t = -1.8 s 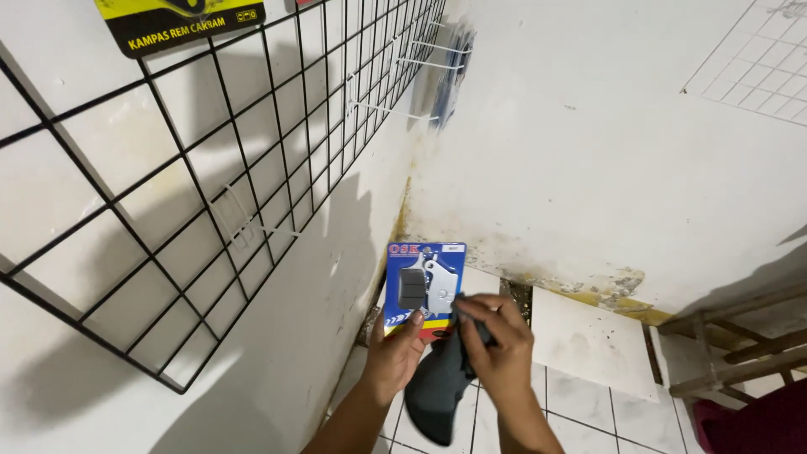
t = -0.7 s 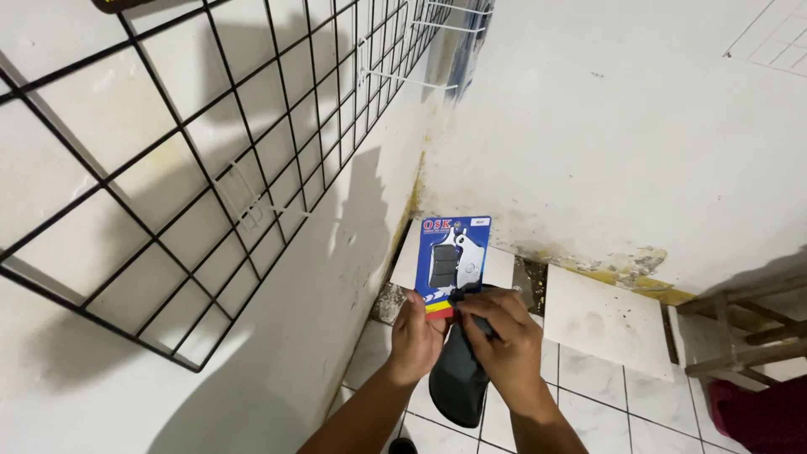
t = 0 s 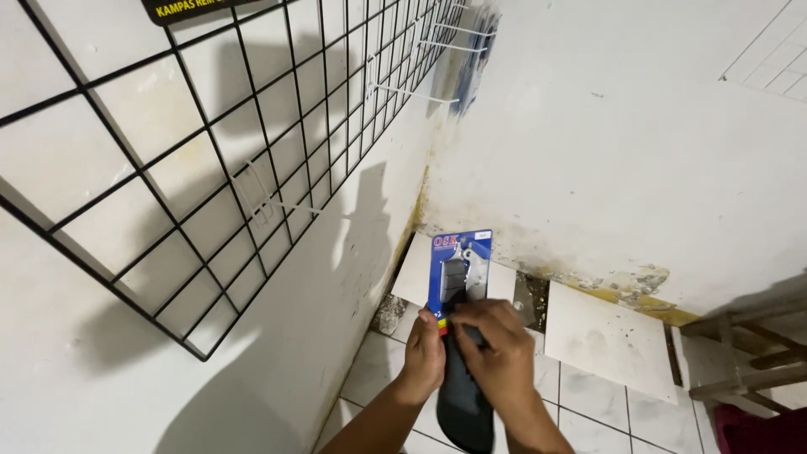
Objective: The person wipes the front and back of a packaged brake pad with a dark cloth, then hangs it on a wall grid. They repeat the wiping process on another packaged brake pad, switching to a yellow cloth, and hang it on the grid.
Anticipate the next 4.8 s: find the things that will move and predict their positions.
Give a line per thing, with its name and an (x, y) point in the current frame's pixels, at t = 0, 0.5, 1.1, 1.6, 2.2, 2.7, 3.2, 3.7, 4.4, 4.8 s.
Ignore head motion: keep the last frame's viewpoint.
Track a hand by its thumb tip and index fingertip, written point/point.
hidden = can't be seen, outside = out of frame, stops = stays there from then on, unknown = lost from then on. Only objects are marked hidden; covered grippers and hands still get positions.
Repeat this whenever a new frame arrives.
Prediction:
blue OSK brake pad package: (459, 271) (464, 270) (439, 268) (439, 269) (444, 270) (452, 274) (457, 265) (451, 246) (451, 244) (444, 244)
dark grey cloth: (464, 391) (452, 385) (443, 376) (435, 373) (436, 360) (448, 353) (446, 352) (436, 338) (442, 324) (446, 323)
left hand: (423, 315)/(452, 319) (419, 312)/(457, 298) (393, 310)/(426, 301) (419, 312)/(433, 291) (424, 308)/(443, 286) (428, 313)/(443, 297) (430, 301)/(449, 281) (415, 286)/(437, 266) (399, 281)/(421, 269) (401, 266)/(428, 251)
right hand: (455, 329)/(456, 320) (440, 327)/(443, 318) (442, 315)/(441, 306) (443, 315)/(445, 310) (451, 303)/(456, 297) (459, 288)/(461, 281) (449, 281)/(450, 272) (440, 272)/(431, 267) (458, 245)/(450, 238) (464, 254)/(457, 245)

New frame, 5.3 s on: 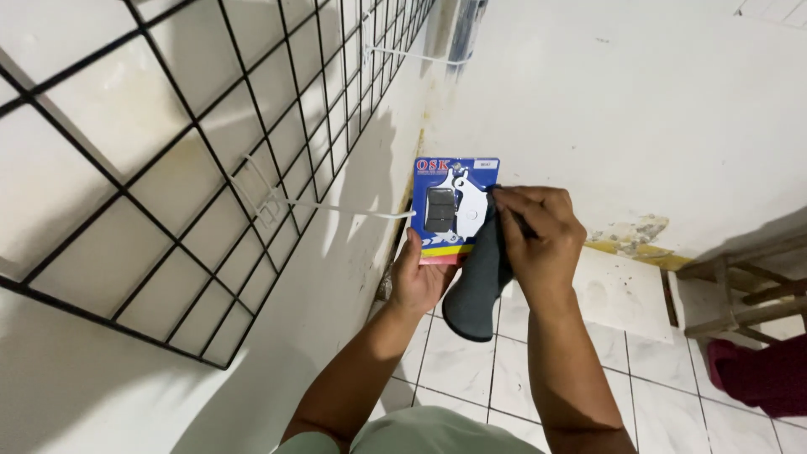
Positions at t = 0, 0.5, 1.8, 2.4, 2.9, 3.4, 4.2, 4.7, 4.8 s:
blue OSK brake pad package: (454, 209) (455, 209) (458, 212) (481, 226) (464, 222) (472, 232) (475, 236) stops
dark grey cloth: (479, 280) (471, 306) (473, 309) (486, 303) (470, 317) (478, 314) (483, 318) (496, 306) (504, 305)
left hand: (409, 228)/(436, 205) (410, 227)/(438, 201) (453, 234)/(413, 176) (470, 251)/(444, 190) (458, 244)/(421, 191) (466, 250)/(428, 193) (470, 257)/(429, 200) (464, 261)/(425, 206) (468, 263)/(429, 206)
right hand: (502, 204)/(494, 194) (492, 244)/(487, 237) (520, 248)/(525, 234) (518, 235)/(528, 228) (498, 247)/(508, 241) (503, 231)/(520, 225) (510, 239)/(516, 229) (512, 236)/(510, 227) (520, 236)/(510, 227)

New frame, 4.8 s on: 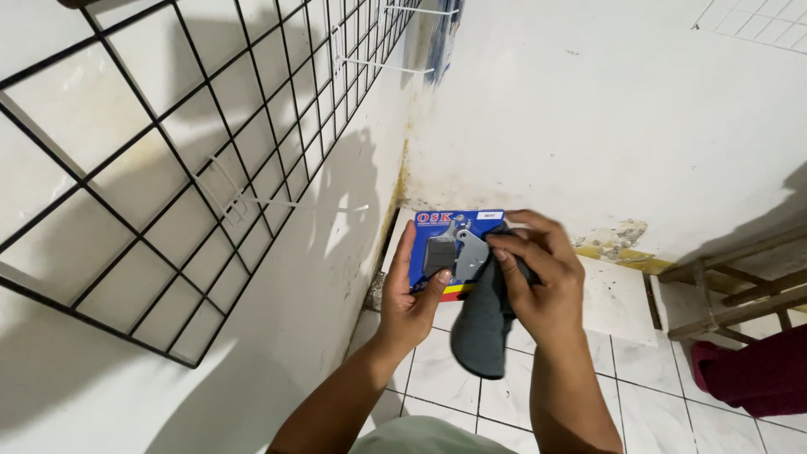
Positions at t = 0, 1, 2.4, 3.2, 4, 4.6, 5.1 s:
blue OSK brake pad package: (455, 252) (467, 257) (468, 264) (453, 252) (444, 242) (450, 240) (455, 245)
dark grey cloth: (484, 315) (507, 312) (505, 314) (503, 314) (481, 331) (458, 337) (458, 374)
left hand: (448, 274)/(408, 219) (458, 280)/(431, 225) (462, 286)/(438, 231) (445, 277)/(407, 221) (440, 263)/(391, 206) (448, 265)/(408, 216) (433, 270)/(435, 242)
right hand: (498, 246)/(487, 238) (499, 235)/(499, 250) (494, 235)/(488, 248) (504, 237)/(505, 251) (490, 270)/(492, 279) (486, 279)/(492, 291) (451, 312)/(455, 317)

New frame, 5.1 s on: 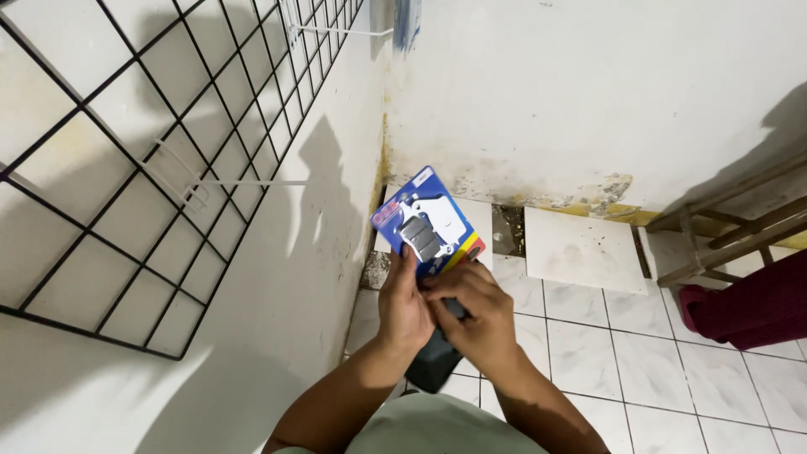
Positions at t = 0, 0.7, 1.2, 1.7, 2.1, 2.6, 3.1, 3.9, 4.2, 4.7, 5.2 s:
blue OSK brake pad package: (427, 224) (406, 239) (401, 225) (412, 216) (429, 209) (457, 191) (422, 121) (381, 24) (384, 18) outside outside
dark grey cloth: (436, 353) (438, 329) (412, 336) (431, 267) (443, 275) (465, 268) (432, 215) (406, 122) (406, 116) (415, 91) (411, 55)
left hand: (407, 252)/(408, 224) (391, 266)/(391, 241) (386, 253)/(393, 229) (415, 257)/(411, 211) (422, 238)/(423, 198) (436, 221)/(417, 172) (395, 164)/(371, 92) (375, 92)/outside (380, 82)/outside (379, 50)/outside outside
right hand: (427, 292)/(430, 297) (431, 271)/(430, 278) (411, 293)/(410, 287) (419, 254)/(412, 245) (470, 194)/(456, 186) (475, 196)/(476, 192) (442, 128)/(443, 125) (404, 31)/(401, 28) (402, 22)/(398, 21) outside outside

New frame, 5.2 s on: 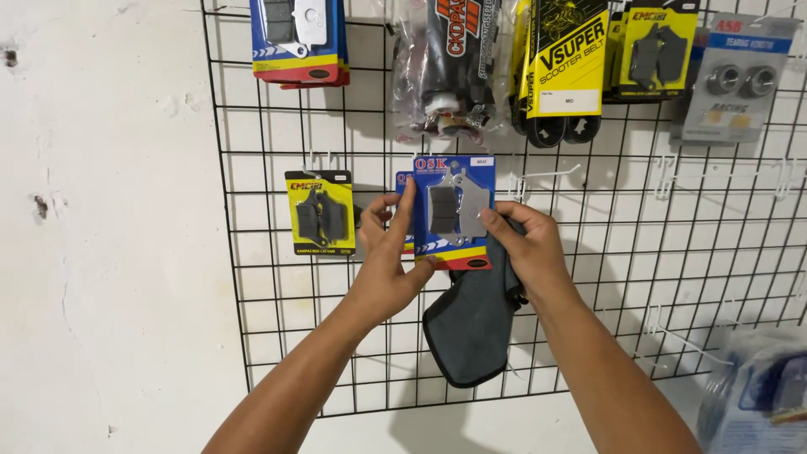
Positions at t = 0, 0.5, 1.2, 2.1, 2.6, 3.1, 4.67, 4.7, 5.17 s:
blue OSK brake pad package: (454, 212) (428, 197) (414, 209) (400, 216) (393, 210) (390, 213) (234, 277) stops
dark grey cloth: (472, 319) (459, 312) (453, 308) (443, 293) (436, 295) (434, 298) (562, 399) (560, 404) (575, 443)
blue OSK brake pad package: (784, 388) (784, 388) hidden hidden hidden hidden (561, 304) (563, 311) (587, 360)
left hand: (433, 261)/(411, 175) (426, 246)/(401, 159) (417, 254)/(405, 173) (403, 257)/(388, 181) (396, 253)/(385, 182) (385, 252)/(378, 187) unknown
right hand: (484, 213)/(481, 217) (471, 200)/(466, 203) (466, 212)/(457, 212) (449, 218)/(439, 215) (439, 215)/(432, 213) (434, 215)/(427, 215) (577, 342)/(575, 344) (578, 344)/(578, 347) (599, 379)/(587, 389)

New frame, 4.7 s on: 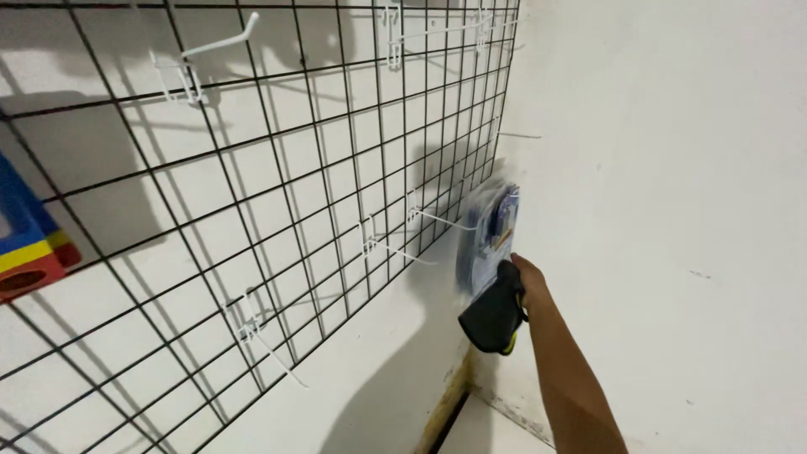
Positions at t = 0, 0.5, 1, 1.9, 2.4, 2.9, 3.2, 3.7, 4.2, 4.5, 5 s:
dark grey cloth: (494, 313) (505, 344) (562, 396) outside outside outside outside outside outside outside outside
blue OSK brake pad package: (504, 221) (524, 267) (594, 296) outside outside outside outside outside outside outside outside
right hand: (516, 254)/(515, 254) (532, 283)/(519, 292) (601, 330)/(597, 327) outside outside outside outside outside outside outside outside

